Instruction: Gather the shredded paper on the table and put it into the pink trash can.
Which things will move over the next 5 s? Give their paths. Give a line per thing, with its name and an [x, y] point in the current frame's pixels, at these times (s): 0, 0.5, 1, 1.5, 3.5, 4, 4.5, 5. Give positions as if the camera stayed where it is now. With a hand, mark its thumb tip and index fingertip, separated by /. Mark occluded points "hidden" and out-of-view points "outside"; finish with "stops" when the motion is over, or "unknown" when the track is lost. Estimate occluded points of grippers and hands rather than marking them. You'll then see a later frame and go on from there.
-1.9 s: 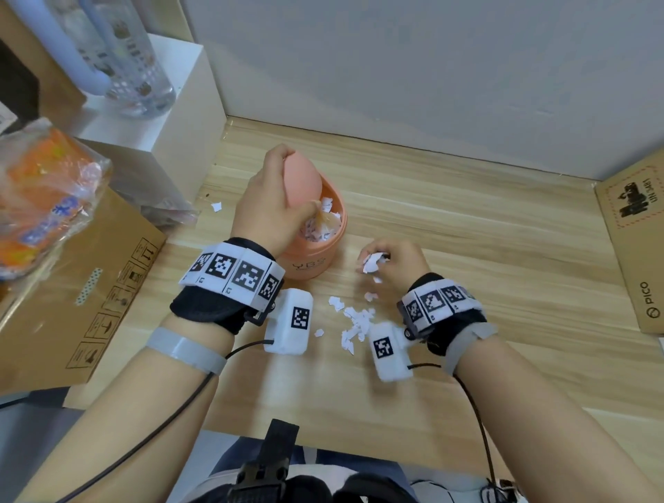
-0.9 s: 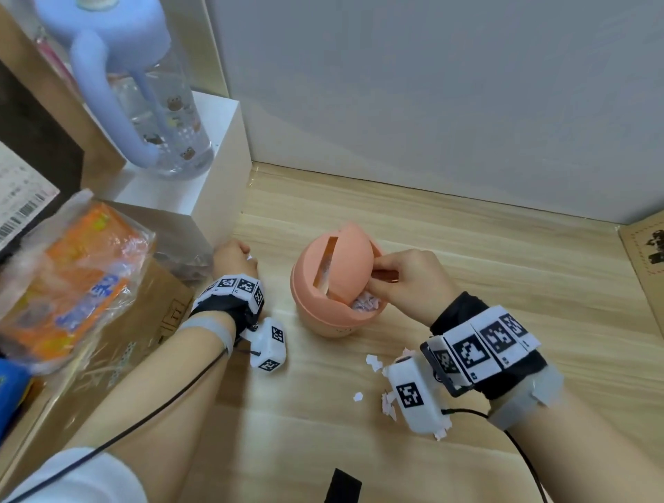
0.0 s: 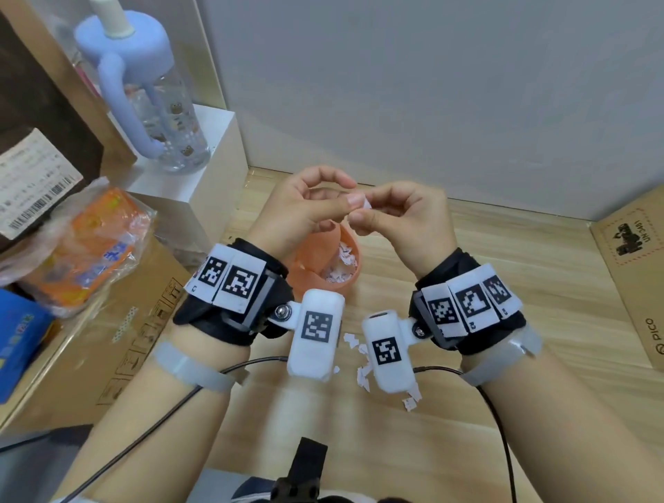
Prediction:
pink trash can swing lid: [320, 249] [319, 229] stops
single white paper scrap: [364, 204] [345, 259] hidden hidden hidden hidden hidden hidden
bunch of white paper shreds: [364, 372] [364, 372] [364, 372] [376, 360] [339, 264] stops
bunch of white paper shreds: [361, 370] [361, 370] [361, 370] [361, 370] [361, 370] [361, 370] [347, 365] [353, 374]
left hand: [361, 197]/[352, 184] [348, 252]/[329, 197] [337, 252]/[328, 201] [334, 249]/[325, 201] [342, 249]/[332, 200] [337, 250]/[327, 205] stops
right hand: [347, 216]/[353, 200] [349, 250]/[338, 244] [407, 331]/[400, 301] [381, 382]/[386, 374] [344, 269]/[324, 256] [384, 348]/[386, 314] [349, 386]/[331, 341] [354, 372]/[351, 369]

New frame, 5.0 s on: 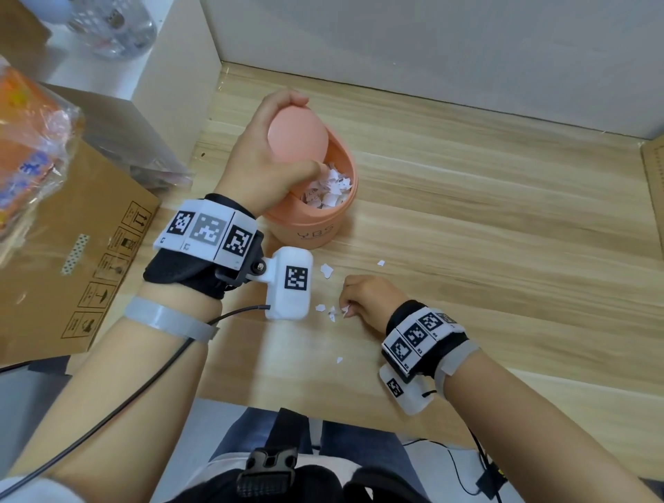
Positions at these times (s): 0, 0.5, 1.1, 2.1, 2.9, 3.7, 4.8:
bunch of white paper shreds: [345, 309] [360, 154] [333, 182] [333, 182] [333, 182] hidden hidden
bunch of small white paper shreds: [329, 309] [329, 309] [329, 309] [330, 308] [332, 314] [330, 164] [333, 181]
right hand: [345, 307]/[342, 305] [344, 170]/[347, 163] [367, 204]/[368, 183] [344, 310]/[341, 303] [331, 324]/[328, 322] [334, 170]/[332, 155] [377, 266]/[380, 269]

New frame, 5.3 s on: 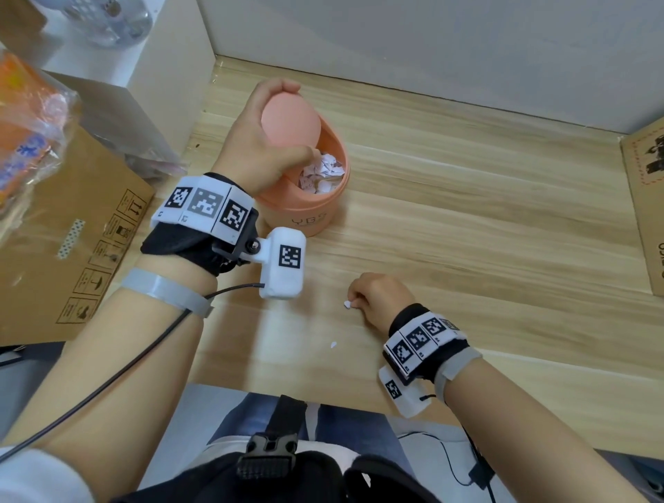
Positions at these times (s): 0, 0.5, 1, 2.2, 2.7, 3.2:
pinch of tiny white paper bits: [348, 304] [344, 319] [331, 346] [320, 152] stops
right hand: [350, 299]/[353, 299] [357, 311]/[348, 315] [333, 341]/[332, 340] [321, 162]/[335, 155] [306, 244]/[303, 194] [300, 219]/[300, 196]

